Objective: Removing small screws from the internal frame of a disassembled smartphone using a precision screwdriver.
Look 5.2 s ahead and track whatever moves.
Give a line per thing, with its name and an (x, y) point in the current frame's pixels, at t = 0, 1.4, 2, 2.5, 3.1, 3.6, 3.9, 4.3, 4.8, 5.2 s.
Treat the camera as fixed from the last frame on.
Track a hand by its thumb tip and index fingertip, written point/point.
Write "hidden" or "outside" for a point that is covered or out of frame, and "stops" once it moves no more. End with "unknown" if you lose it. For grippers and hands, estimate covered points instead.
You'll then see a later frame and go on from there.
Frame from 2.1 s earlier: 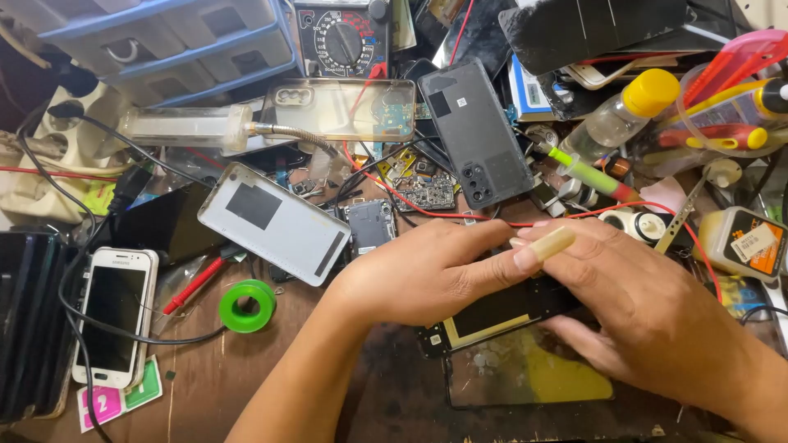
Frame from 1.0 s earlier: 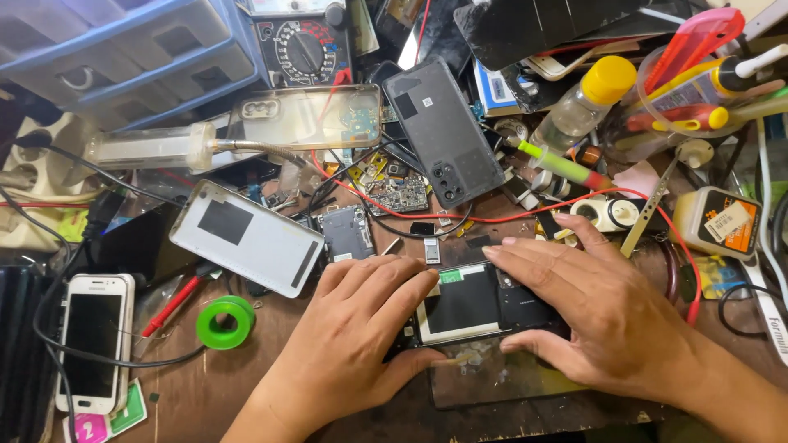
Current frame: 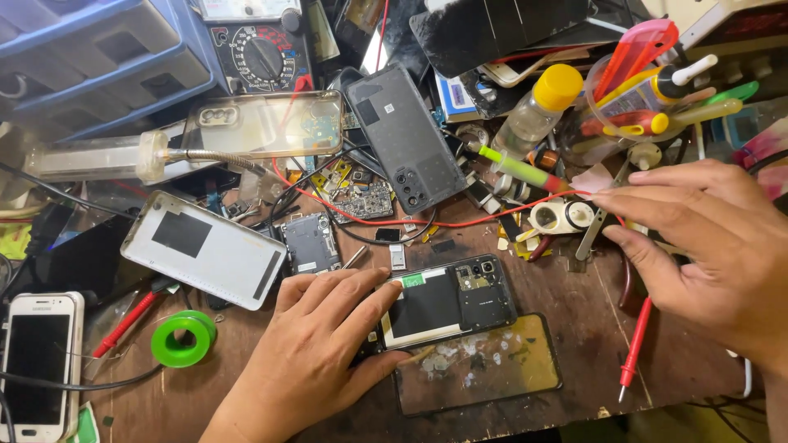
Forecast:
lime green precision screwdriver: (515, 167) (515, 167) (498, 127) (482, 90) (593, 227) (641, 181) (565, 215) (543, 222) (531, 224) (526, 231)
left hand: (411, 354)/(397, 287) (411, 353)/(396, 283) (407, 357)/(394, 283) (407, 357)/(391, 283) (409, 352)/(395, 281) (409, 352)/(397, 283) (409, 353)/(396, 284) (402, 348)/(408, 301) stops
right hand: (608, 220)/(604, 196) (540, 212)/(538, 203) (497, 143)/(480, 143) (482, 103)/(493, 82) (624, 187)/(602, 167) (570, 211)/(537, 203) (514, 235)/(492, 211) (504, 251)/(562, 172) (497, 251)/(542, 170) (497, 259)/(537, 188)

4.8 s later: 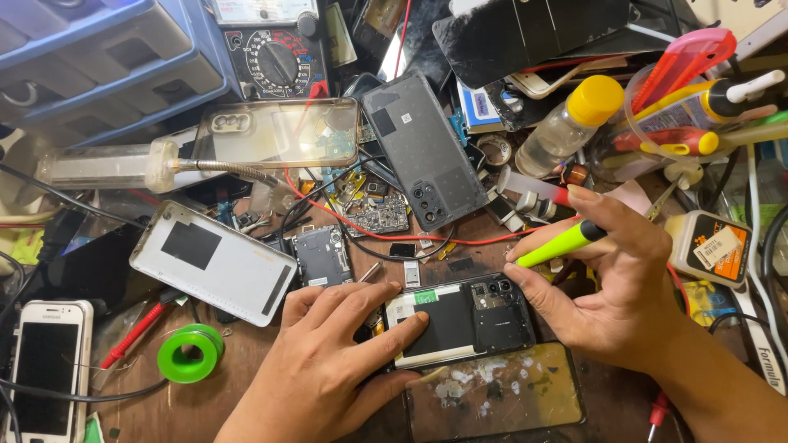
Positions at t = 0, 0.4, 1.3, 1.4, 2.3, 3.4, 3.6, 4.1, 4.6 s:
lime green precision screwdriver: (557, 246) (551, 252) (534, 260) (531, 273) (524, 265) (523, 255) (524, 268) (523, 244) (523, 245)
left hand: (417, 371)/(421, 321) (419, 371)/(419, 322) (419, 373)/(420, 322) (419, 374)/(420, 323) (477, 362)/(446, 325) (478, 358)/(464, 317) stops
right hand: (518, 272)/(573, 191) (517, 280)/(566, 210) (553, 265)/(526, 228) (541, 292)/(525, 248) (547, 292)/(521, 242) (541, 251)/(519, 227) (531, 285)/(526, 250) (533, 263)/(517, 204) (528, 253)/(523, 209)

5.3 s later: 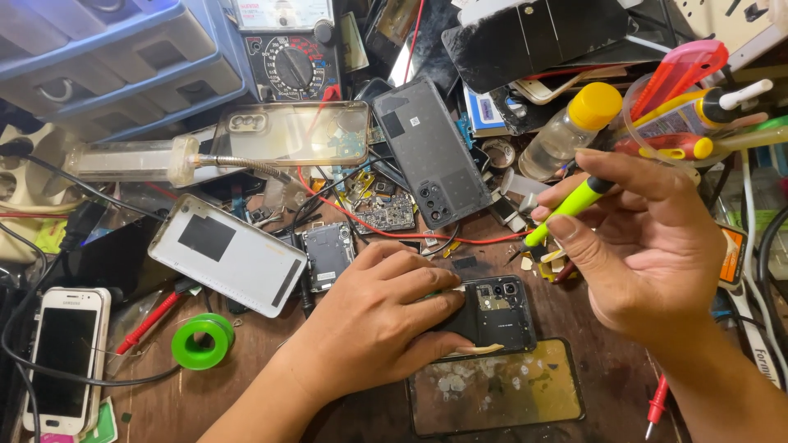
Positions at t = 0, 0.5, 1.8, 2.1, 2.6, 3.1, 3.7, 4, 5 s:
lime green precision screwdriver: (564, 212) (530, 239) (498, 253) (501, 250) (501, 262) (507, 245) (507, 245) (506, 255) (505, 252)
left hand: (477, 342)/(458, 304) (475, 343)/(458, 304) (465, 358)/(457, 300) (465, 350)/(458, 295) stops
right hand: (551, 221)/(584, 166) (519, 257)/(544, 197) (508, 249)/(503, 232) (513, 255)/(508, 226) (507, 296)/(494, 250) (541, 244)/(501, 217) (540, 247)/(500, 217) (528, 265)/(505, 229) (500, 273)/(505, 230)

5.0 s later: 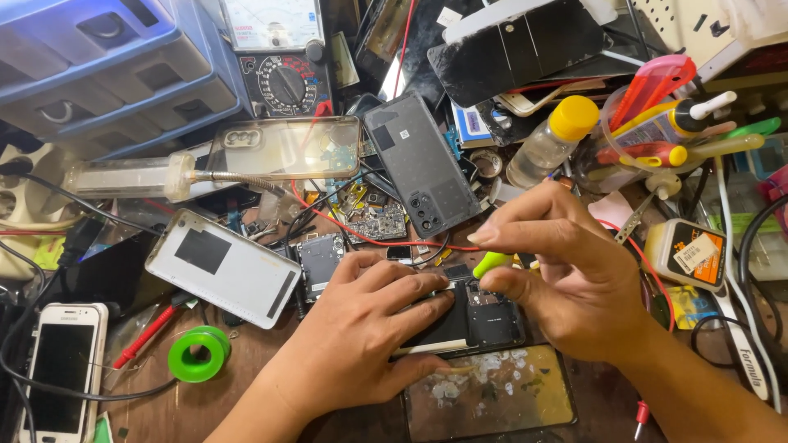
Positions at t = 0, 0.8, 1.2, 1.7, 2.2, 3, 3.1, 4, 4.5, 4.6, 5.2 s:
lime green precision screwdriver: (491, 261) (495, 255) (495, 249) (542, 213) (557, 206) (573, 207) (573, 208) (573, 210) (567, 213) (566, 213) (558, 214)
left hand: (453, 360)/(448, 303) (454, 360)/(449, 303) (454, 360)/(446, 304) (454, 362)/(448, 305) (460, 326)/(443, 276) (439, 265)/(456, 261) (436, 268)/(454, 267) (449, 264)/(446, 280) (457, 243)/(461, 228) (456, 243)/(462, 227) (451, 240)/(470, 235)
right hand: (487, 281)/(490, 240) (502, 284)/(493, 235) (490, 269)/(492, 215) (527, 231)/(569, 171) (533, 215)/(596, 172) (542, 208)/(598, 163) (542, 207)/(597, 164) (542, 213)/(596, 169) (534, 216)/(590, 172) (534, 218)/(590, 173) (529, 215)/(579, 173)

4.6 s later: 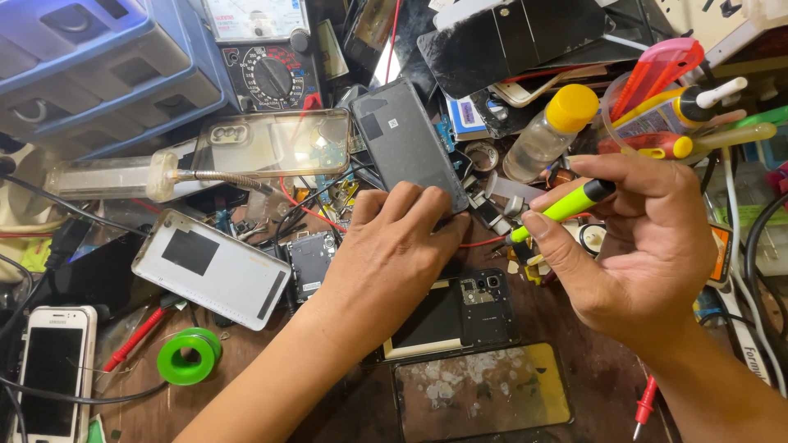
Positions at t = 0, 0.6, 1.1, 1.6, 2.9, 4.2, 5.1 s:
lime green precision screwdriver: (561, 209) (553, 210) (538, 210) (533, 210) (568, 233) (527, 256) (533, 243)
left hand: (449, 239)/(455, 223) (442, 237)/(462, 231) (450, 254)/(453, 261) (453, 265)/(455, 267) (470, 364)/(458, 292) (469, 362)/(461, 293) (460, 361)/(462, 296)
right hand: (528, 214)/(587, 167) (523, 211)/(575, 167) (509, 216)/(564, 169) (507, 215)/(556, 168) (543, 243)/(613, 188) (543, 248)/(531, 233) (565, 233)/(543, 208)

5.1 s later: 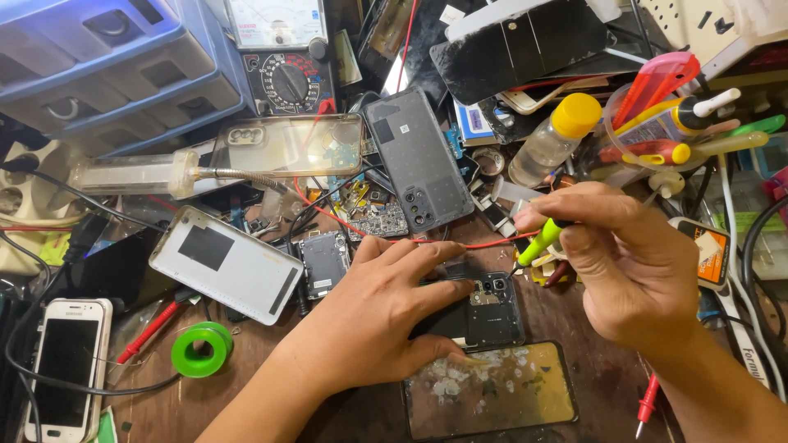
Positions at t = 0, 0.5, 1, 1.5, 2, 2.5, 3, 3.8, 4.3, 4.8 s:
lime green precision screwdriver: (539, 241) (535, 244) (537, 247) (537, 240) (534, 250) (537, 235) (534, 240) (558, 216) (533, 234) (571, 238)
left hand: (467, 357)/(470, 294) (467, 356)/(468, 292) (468, 355)/(467, 293) (472, 357)/(465, 294) (469, 355)/(458, 291) (470, 357)/(460, 290) (471, 355)/(446, 296) (469, 354)/(448, 295) stops
right hand: (570, 232)/(549, 208) (548, 254)/(538, 217) (536, 268)/(542, 225) (565, 234)/(541, 203) (545, 259)/(547, 228) (559, 238)/(543, 204) (557, 235)/(538, 209) (552, 229)/(581, 175) (526, 248)/(548, 198) (563, 253)/(603, 194)

